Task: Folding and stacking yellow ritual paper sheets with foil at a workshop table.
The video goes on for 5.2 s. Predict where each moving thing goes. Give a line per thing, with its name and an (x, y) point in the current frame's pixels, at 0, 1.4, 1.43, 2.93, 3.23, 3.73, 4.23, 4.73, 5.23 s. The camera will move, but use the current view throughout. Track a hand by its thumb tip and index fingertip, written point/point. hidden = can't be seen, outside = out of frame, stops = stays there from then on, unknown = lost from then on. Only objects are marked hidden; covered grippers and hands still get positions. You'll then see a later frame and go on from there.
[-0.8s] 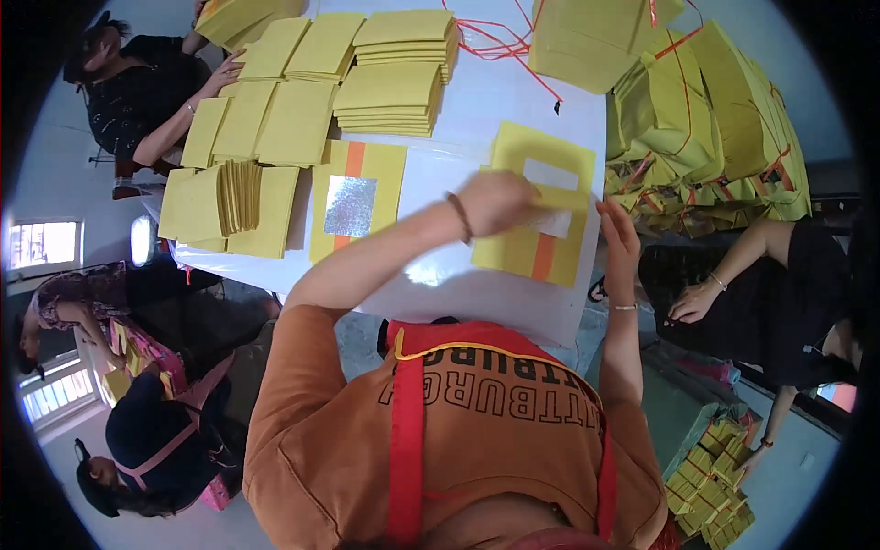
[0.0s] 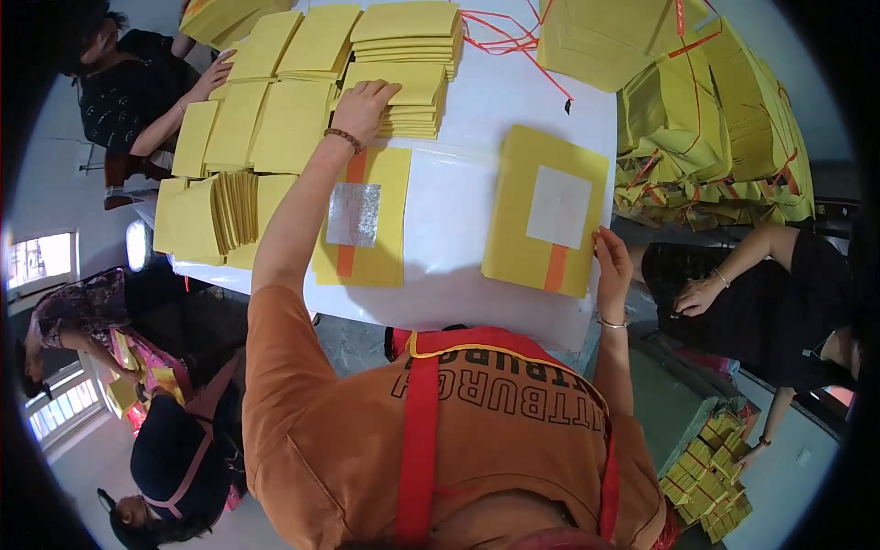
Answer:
yellow ritual paper bundle with foil: (553, 209) (553, 209) (553, 209) (548, 216) (548, 214) (549, 212) (552, 209) (547, 236) (545, 217)
left hand: (385, 107)/(395, 84) (517, 275)/(537, 247) (518, 279)/(538, 253) (525, 247)/(519, 247) (525, 242)/(516, 245) (524, 242)/(518, 244) (495, 245)/(520, 209) (481, 262)/(500, 248) (496, 218)/(490, 232)
right hand: (600, 244)/(600, 230) (582, 243)/(583, 233) (582, 243)/(582, 234) (591, 239)/(582, 238) (592, 238)/(582, 236) (591, 240)/(583, 235) (574, 252)/(581, 241) (579, 282)/(579, 273) (581, 236)/(587, 229)

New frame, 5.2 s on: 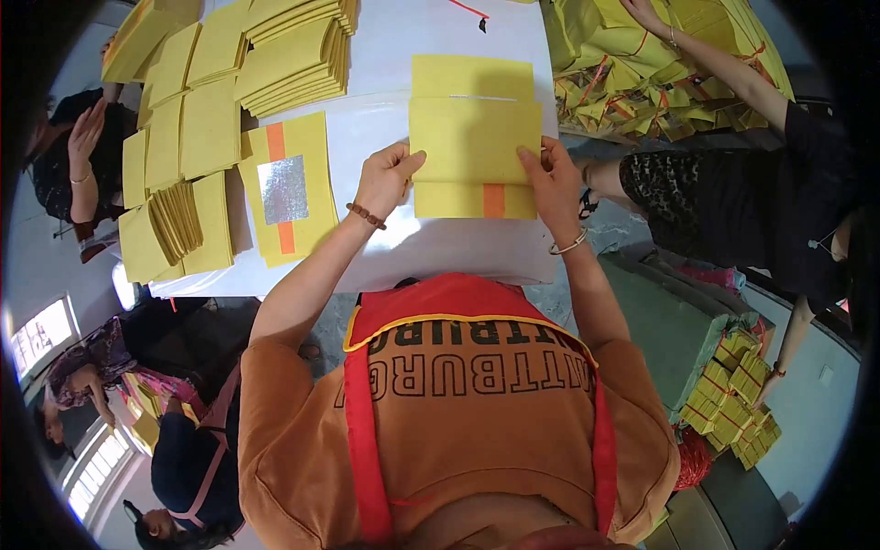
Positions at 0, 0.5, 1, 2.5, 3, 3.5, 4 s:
yellow ritual paper bundle with foil: (474, 140) (472, 139) (476, 138) (476, 112) (309, 40) (299, 55) (293, 53)
left hand: (421, 154)/(419, 171) (422, 149)/(414, 158) (484, 162)/(490, 126) (441, 127)/(458, 105) (286, 68)/(299, 48) (295, 88)/(291, 53) (277, 80)/(281, 47)
right hand: (522, 153)/(530, 145) (522, 148)/(537, 137) (521, 147)/(534, 138) (550, 130)/(554, 98) (580, 191)/(583, 175) (628, 284)/(651, 292) (701, 342)/(715, 352)

